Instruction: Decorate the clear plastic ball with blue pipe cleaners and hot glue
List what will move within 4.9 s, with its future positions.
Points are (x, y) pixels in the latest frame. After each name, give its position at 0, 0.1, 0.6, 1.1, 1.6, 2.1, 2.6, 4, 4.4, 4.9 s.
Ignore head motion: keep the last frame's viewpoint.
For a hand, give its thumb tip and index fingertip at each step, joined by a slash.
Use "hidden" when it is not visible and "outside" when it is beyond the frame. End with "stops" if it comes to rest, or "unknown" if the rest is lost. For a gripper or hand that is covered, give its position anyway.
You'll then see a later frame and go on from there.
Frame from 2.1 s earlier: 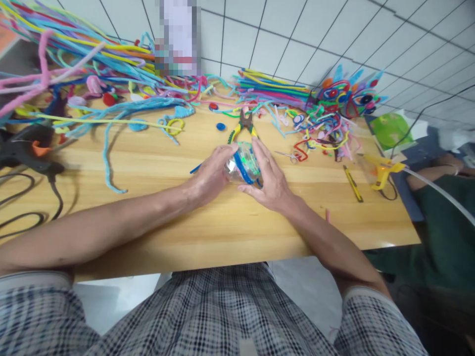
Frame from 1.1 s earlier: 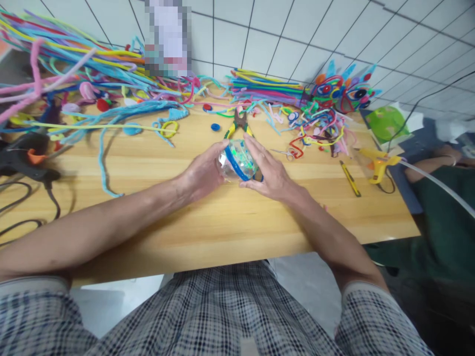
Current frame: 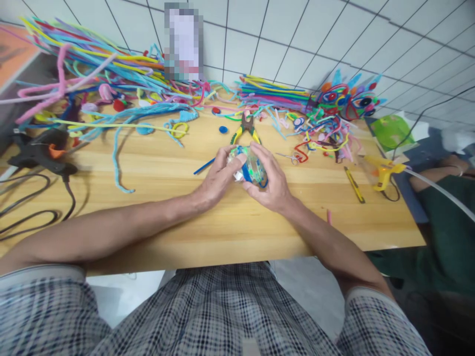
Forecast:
small metal scissors: (290, 157) (290, 157) (290, 157) (290, 157) (290, 157) (290, 157) (287, 154) (270, 169) stops
left hand: (247, 155)/(240, 150) (247, 156)/(240, 149) (249, 174)/(246, 147) (249, 176)/(247, 150) (249, 174)/(248, 150) (250, 174)/(249, 150) stops
right hand: (242, 184)/(247, 147) (241, 185)/(248, 146) (240, 185)/(257, 143) (238, 187)/(256, 146) (241, 186)/(257, 143) (291, 157)/(288, 156) (287, 157)/(285, 159) (262, 170)/(262, 177) stops

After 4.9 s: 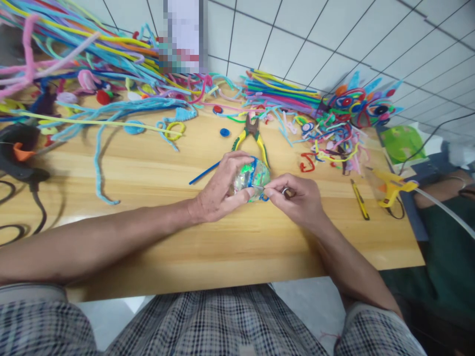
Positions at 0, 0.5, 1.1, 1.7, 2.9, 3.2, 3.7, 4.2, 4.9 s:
small metal scissors: (276, 190) (275, 189) (275, 189) (275, 190) (334, 179) stops
left hand: (254, 193)/(257, 163) (255, 196)/(256, 163) (254, 192)/(258, 164) (252, 192)/(257, 163) (252, 191)/(256, 165) (253, 192)/(256, 164) (253, 194)/(258, 167) (254, 201)/(259, 162) (254, 206)/(260, 163)
right hand: (266, 189)/(265, 195) (266, 189)/(265, 197) (266, 190)/(267, 197) (267, 190)/(267, 198) (337, 169)/(336, 171) (297, 175)/(300, 178) (239, 209)/(262, 159) (240, 206)/(264, 159) (242, 208)/(266, 163)

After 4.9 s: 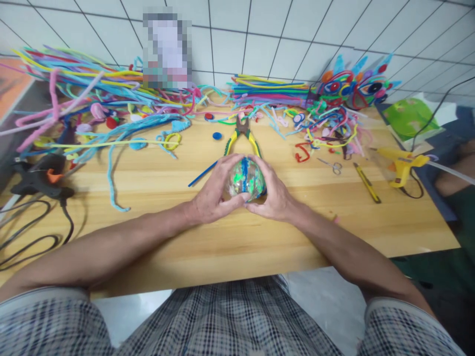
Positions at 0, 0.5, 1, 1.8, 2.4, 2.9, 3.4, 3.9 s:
right hand: (241, 204)/(253, 156) (243, 212)/(254, 155) (258, 194)/(256, 154) (239, 205)/(245, 157) (239, 203)/(246, 157) (237, 205)/(244, 155) (367, 157)/(364, 171) (388, 159)/(398, 163)

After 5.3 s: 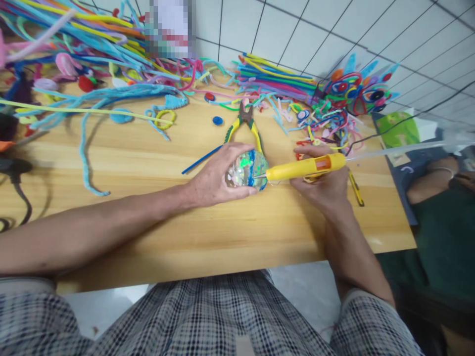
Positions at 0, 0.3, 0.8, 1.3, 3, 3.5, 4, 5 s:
clear plastic ball with blue band: (247, 169) (247, 170) (247, 170) (247, 170) (251, 174) (251, 174) (253, 181) (251, 170)
yellow hot glue gun: (312, 166) (310, 167) (312, 168) (312, 168) (400, 128) (392, 172) (397, 177) (397, 177)
left hand: (254, 194)/(258, 150) (254, 193)/(257, 150) (253, 194)/(257, 150) (255, 194)/(257, 152) (248, 191)/(257, 153) (249, 193)/(256, 153) (250, 201)/(261, 159) (283, 263)/(236, 270)
right hand: (290, 173)/(292, 152) (290, 174)/(291, 153) (292, 175)/(292, 156) (294, 174)/(291, 156) (364, 135)/(364, 144) (378, 172)/(380, 173) (360, 190)/(355, 191) (201, 322)/(208, 297)

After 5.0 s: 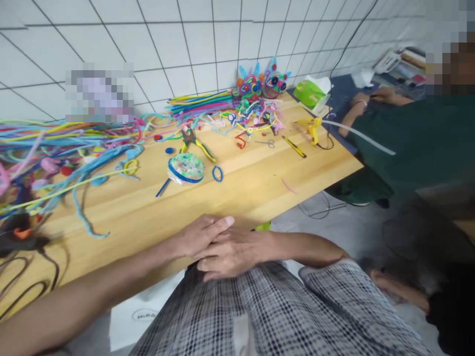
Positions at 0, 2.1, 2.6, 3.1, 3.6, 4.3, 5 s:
light blue pipe cleaner: hidden hidden (223, 141) (258, 129) (261, 94) (204, 96) (248, 115)
right hand: (202, 283)/(205, 269) (214, 139)/(213, 140) (238, 57)/(236, 105) (287, 36)/(276, 82) (235, 123)/(237, 149) (218, 145)/(225, 157) (232, 139)/(235, 154)

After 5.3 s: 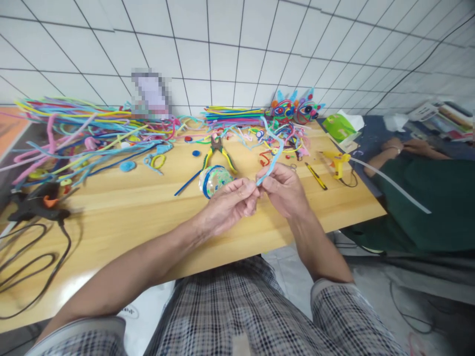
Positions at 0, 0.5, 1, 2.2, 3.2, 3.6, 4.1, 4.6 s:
light blue pipe cleaner: (279, 148) (273, 164) (271, 162) (235, 148) (237, 148) (234, 146) (237, 141) (234, 148)
left hand: (263, 182)/(249, 199) (249, 177)/(246, 194) (243, 186)/(245, 189) (219, 183)/(217, 169) (222, 186)/(219, 172) stops
right hand: (263, 178)/(259, 179) (251, 179)/(252, 184) (243, 178)/(247, 185) (219, 168)/(225, 172) (218, 174)/(224, 176) (218, 173)/(224, 177) (217, 175)/(221, 177) (217, 177)/(224, 176)

